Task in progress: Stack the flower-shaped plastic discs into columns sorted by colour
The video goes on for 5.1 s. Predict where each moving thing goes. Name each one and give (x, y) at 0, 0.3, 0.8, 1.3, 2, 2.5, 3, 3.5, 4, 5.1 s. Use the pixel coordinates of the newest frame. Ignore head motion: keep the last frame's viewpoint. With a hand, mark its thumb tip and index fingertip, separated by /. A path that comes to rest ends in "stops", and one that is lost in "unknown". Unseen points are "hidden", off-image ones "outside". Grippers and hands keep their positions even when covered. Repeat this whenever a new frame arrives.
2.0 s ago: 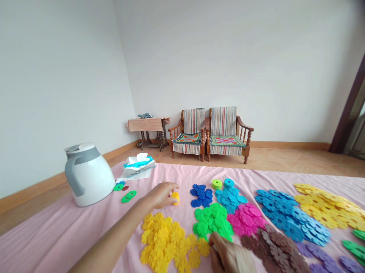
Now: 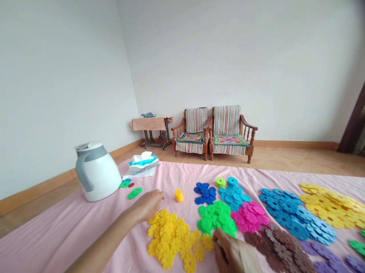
yellow flower disc: hidden hidden hidden (179, 231) (171, 206) hidden hidden hidden hidden hidden
yellow flower disc: hidden hidden hidden hidden (174, 220) (174, 220) (173, 219) (169, 207) (168, 208) (167, 211)
left hand: (159, 203)/(165, 203) (164, 219)/(169, 223) (194, 249)/(204, 248) (183, 243)/(191, 234) (170, 213)/(174, 205) (172, 223)/(176, 217) (170, 224)/(173, 218) (167, 212)/(170, 208) (167, 212)/(168, 208) (172, 237)/(191, 234)
right hand: (218, 241)/(216, 248) (219, 241)/(217, 250) (223, 242)/(217, 247) (224, 248)/(218, 251) stops

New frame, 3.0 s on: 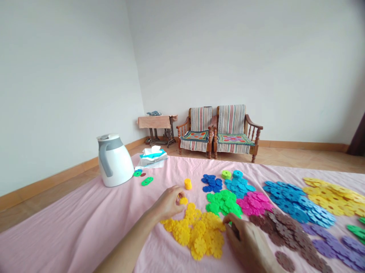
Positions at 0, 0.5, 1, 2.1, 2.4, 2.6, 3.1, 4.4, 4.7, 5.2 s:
yellow flower disc: (184, 201) (180, 192) (179, 193) (179, 192) (179, 192) (179, 192) hidden hidden hidden hidden
yellow flower disc: hidden hidden hidden hidden hidden hidden (191, 207) (191, 207) (191, 207) (177, 187)
left hand: (181, 205)/(184, 200) (177, 197)/(180, 193) (177, 197)/(179, 193) (184, 214)/(201, 212) (187, 221)/(203, 215) (190, 221)/(203, 218) (180, 207)/(186, 200) (189, 216)/(195, 208) (189, 213)/(192, 208) (178, 191)/(177, 188)

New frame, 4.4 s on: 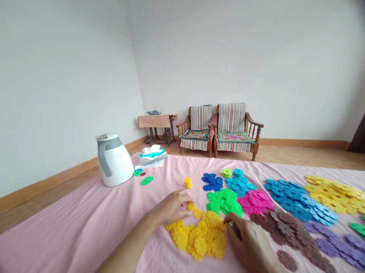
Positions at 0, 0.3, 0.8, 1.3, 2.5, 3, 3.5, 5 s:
yellow flower disc: (191, 206) (191, 206) (177, 187) (179, 192) (179, 190) hidden hidden hidden
yellow flower disc: (197, 213) (197, 213) (197, 213) (197, 213) (193, 209) (178, 190) stops
left hand: (189, 215)/(195, 207) (189, 212)/(192, 207) (178, 190)/(177, 187) (176, 196)/(179, 192) (190, 215)/(193, 208) (177, 194)/(178, 191) (178, 194)/(180, 192) (196, 217)/(200, 215)

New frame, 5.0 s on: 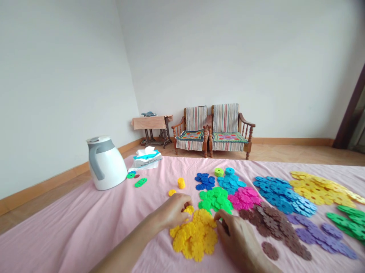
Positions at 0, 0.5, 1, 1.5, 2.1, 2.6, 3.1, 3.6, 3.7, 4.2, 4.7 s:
yellow flower disc: hidden (183, 213) (182, 212) (171, 189) (172, 192) (172, 191) (172, 190) hidden hidden hidden hidden
yellow flower disc: hidden hidden hidden (183, 214) (183, 214) (183, 214) (182, 210) (171, 191) stops
left hand: (187, 217)/(191, 214) (179, 215)/(182, 209) (180, 217)/(182, 212) (169, 194)/(173, 188) (172, 195)/(174, 192) (177, 203)/(178, 202) (178, 215)/(182, 211) (168, 195)/(172, 191) (169, 196)/(172, 191) (171, 195)/(173, 192) (186, 223)/(184, 211)

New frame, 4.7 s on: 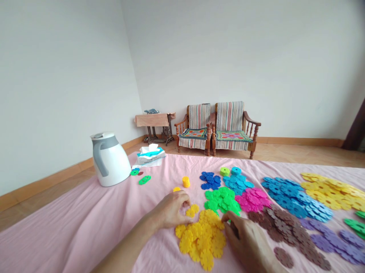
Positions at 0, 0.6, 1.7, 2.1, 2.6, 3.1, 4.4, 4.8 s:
yellow flower disc: (190, 213) (189, 209) (178, 191) hidden hidden hidden hidden hidden
left hand: (192, 223)/(189, 211) (189, 215)/(189, 211) (173, 192)/(177, 191) (179, 195)/(181, 189) (181, 194)/(181, 189) (179, 192)/(182, 191) (177, 194)/(182, 184) (178, 193)/(182, 185)

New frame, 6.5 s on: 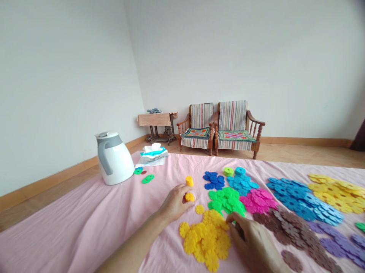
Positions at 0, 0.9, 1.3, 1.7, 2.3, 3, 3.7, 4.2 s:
yellow flower disc: (200, 209) (201, 210) (197, 205) (188, 195) (189, 196) hidden hidden hidden
left hand: (191, 202)/(195, 192) (203, 218)/(205, 216) (196, 210)/(206, 200) (188, 199)/(196, 188) (189, 198)/(194, 188) (180, 198)/(185, 190) stops
right hand: (233, 224)/(228, 229) (233, 224)/(227, 228) (233, 224)/(227, 228) (232, 224)/(227, 228) (232, 224)/(227, 228) (215, 208)/(204, 194) (205, 211)/(191, 197) (206, 212)/(192, 195)

